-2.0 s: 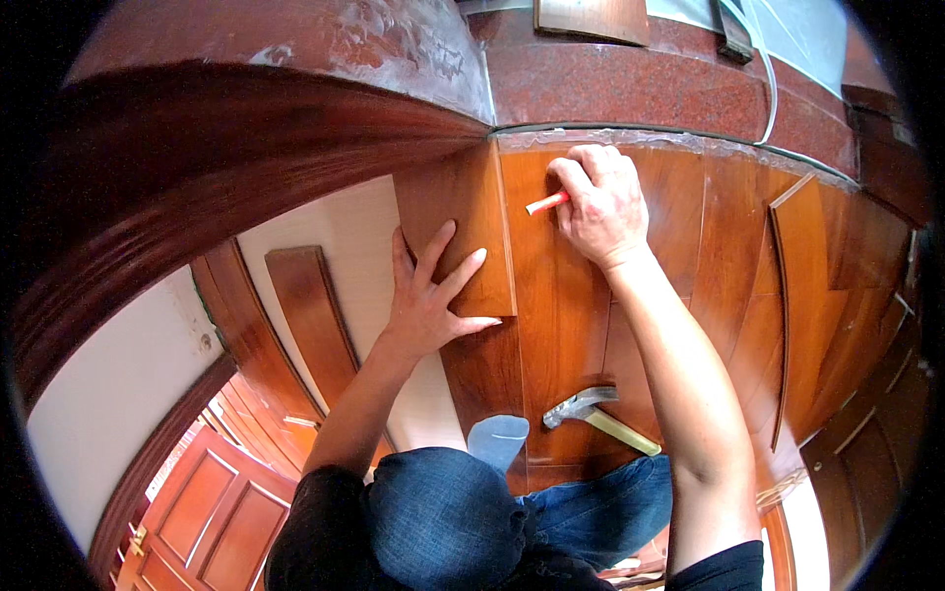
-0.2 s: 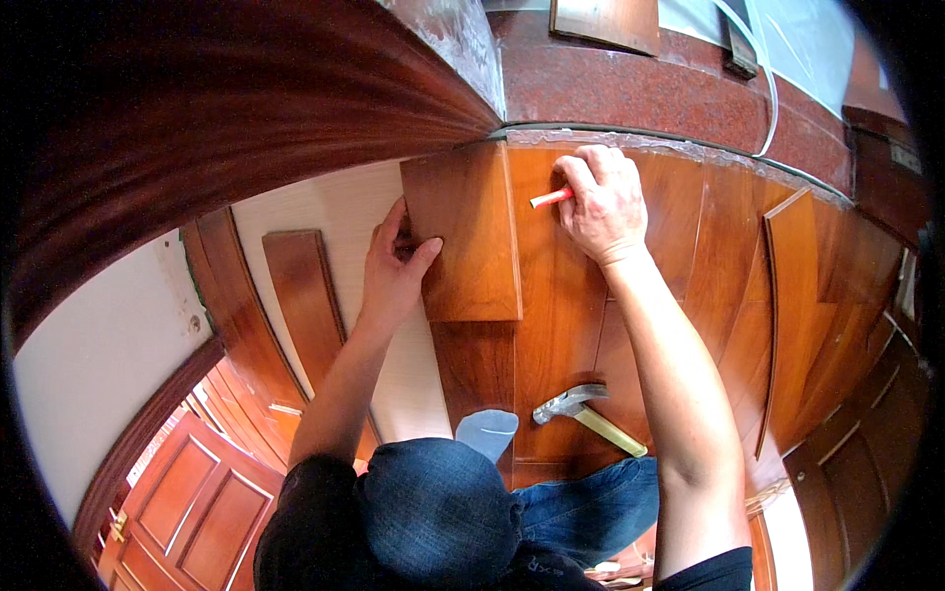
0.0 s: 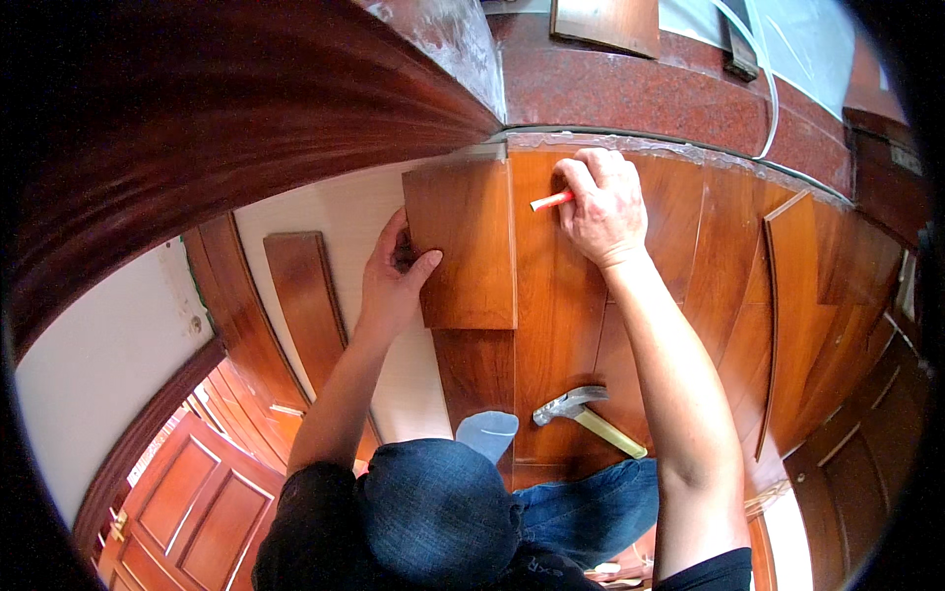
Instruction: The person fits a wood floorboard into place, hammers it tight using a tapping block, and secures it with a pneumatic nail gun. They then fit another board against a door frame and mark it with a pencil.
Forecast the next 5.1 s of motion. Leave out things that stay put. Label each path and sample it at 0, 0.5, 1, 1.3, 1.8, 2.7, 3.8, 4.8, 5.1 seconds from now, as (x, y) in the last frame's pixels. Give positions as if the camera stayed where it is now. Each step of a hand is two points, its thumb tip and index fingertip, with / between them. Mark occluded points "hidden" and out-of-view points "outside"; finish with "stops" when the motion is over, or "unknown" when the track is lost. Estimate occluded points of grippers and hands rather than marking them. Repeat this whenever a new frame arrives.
short wooden floorboard: (464, 242) (464, 235) (466, 235) (470, 231) (477, 229) stops
red pencil: (554, 199) (553, 196) (555, 189) (562, 173) (580, 170) (572, 171) (572, 145) (552, 147) (556, 152)
left hand: (435, 251)/(406, 207) (440, 236)/(405, 199) (455, 229)/(408, 189) (460, 220)/(414, 177) stops
right hand: (567, 188)/(563, 170) (565, 186)/(563, 167) (565, 184)/(564, 166) (565, 174)/(567, 161) (570, 167)/(574, 145) (567, 167)/(572, 144) (537, 135)/(536, 131) (525, 144)/(527, 137) (526, 150)/(529, 146)

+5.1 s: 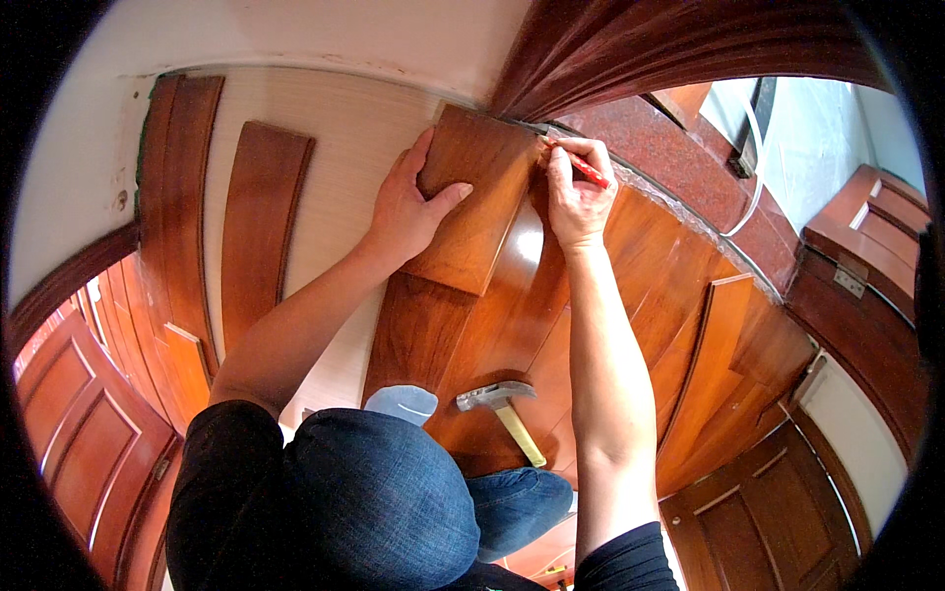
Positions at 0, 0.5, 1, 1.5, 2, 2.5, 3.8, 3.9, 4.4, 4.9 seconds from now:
red pencil: (579, 163) (579, 165) (575, 167) (573, 170) (584, 169) (575, 168) (563, 203) stops
right hand: (554, 150)/(557, 147) (554, 152)/(558, 149) (552, 153)/(555, 152) (551, 156)/(553, 153) (562, 153)/(567, 148) (557, 154)/(562, 149) (549, 191)/(557, 183) stops

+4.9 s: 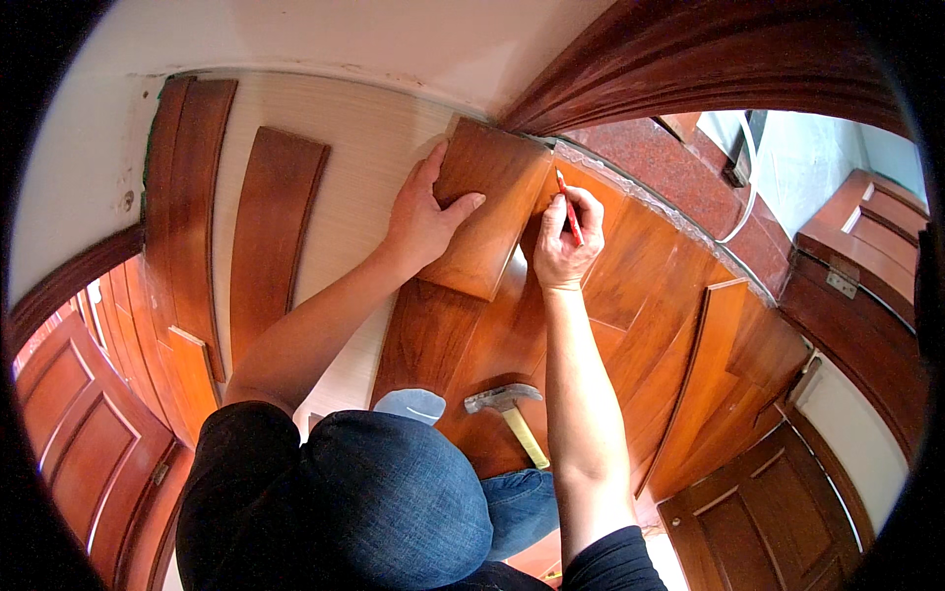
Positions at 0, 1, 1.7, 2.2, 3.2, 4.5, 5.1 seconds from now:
red pencil: (570, 208) (569, 207) (569, 206) (569, 206) (570, 206) (556, 197) (547, 187)
right hand: (558, 196)/(568, 190) (558, 198)/(566, 190) (558, 198)/(566, 190) (558, 197)/(567, 189) (558, 197)/(567, 189) (543, 182)/(554, 180) (538, 175)/(548, 173)

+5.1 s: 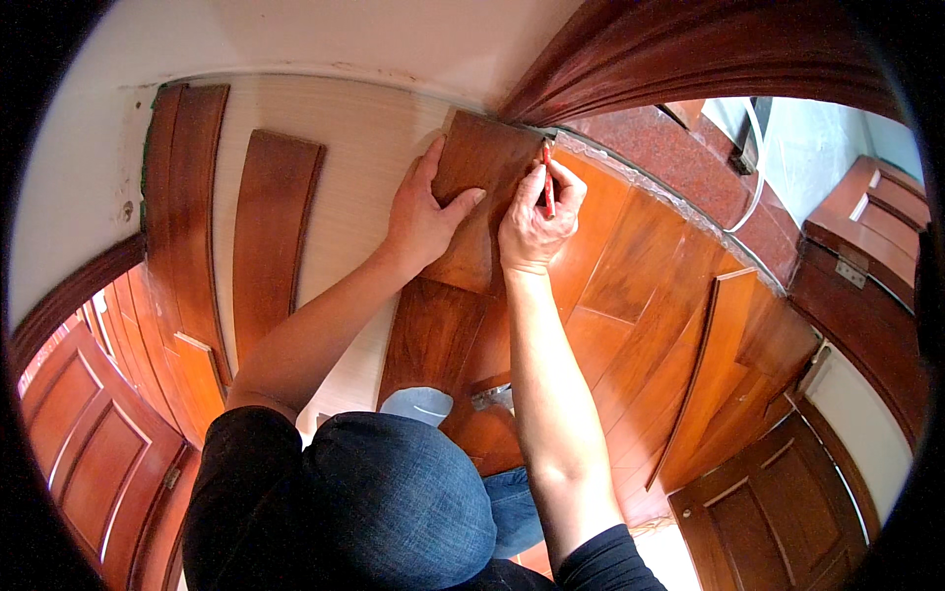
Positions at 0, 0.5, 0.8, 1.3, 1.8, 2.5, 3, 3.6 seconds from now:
red pencil: (548, 179) (544, 181) (538, 180) (535, 177) (533, 176) stops
right hand: (538, 167)/(549, 164) (536, 168)/(544, 167) (530, 169)/(536, 169) (527, 168)/(533, 167) (525, 168)/(531, 166) stops

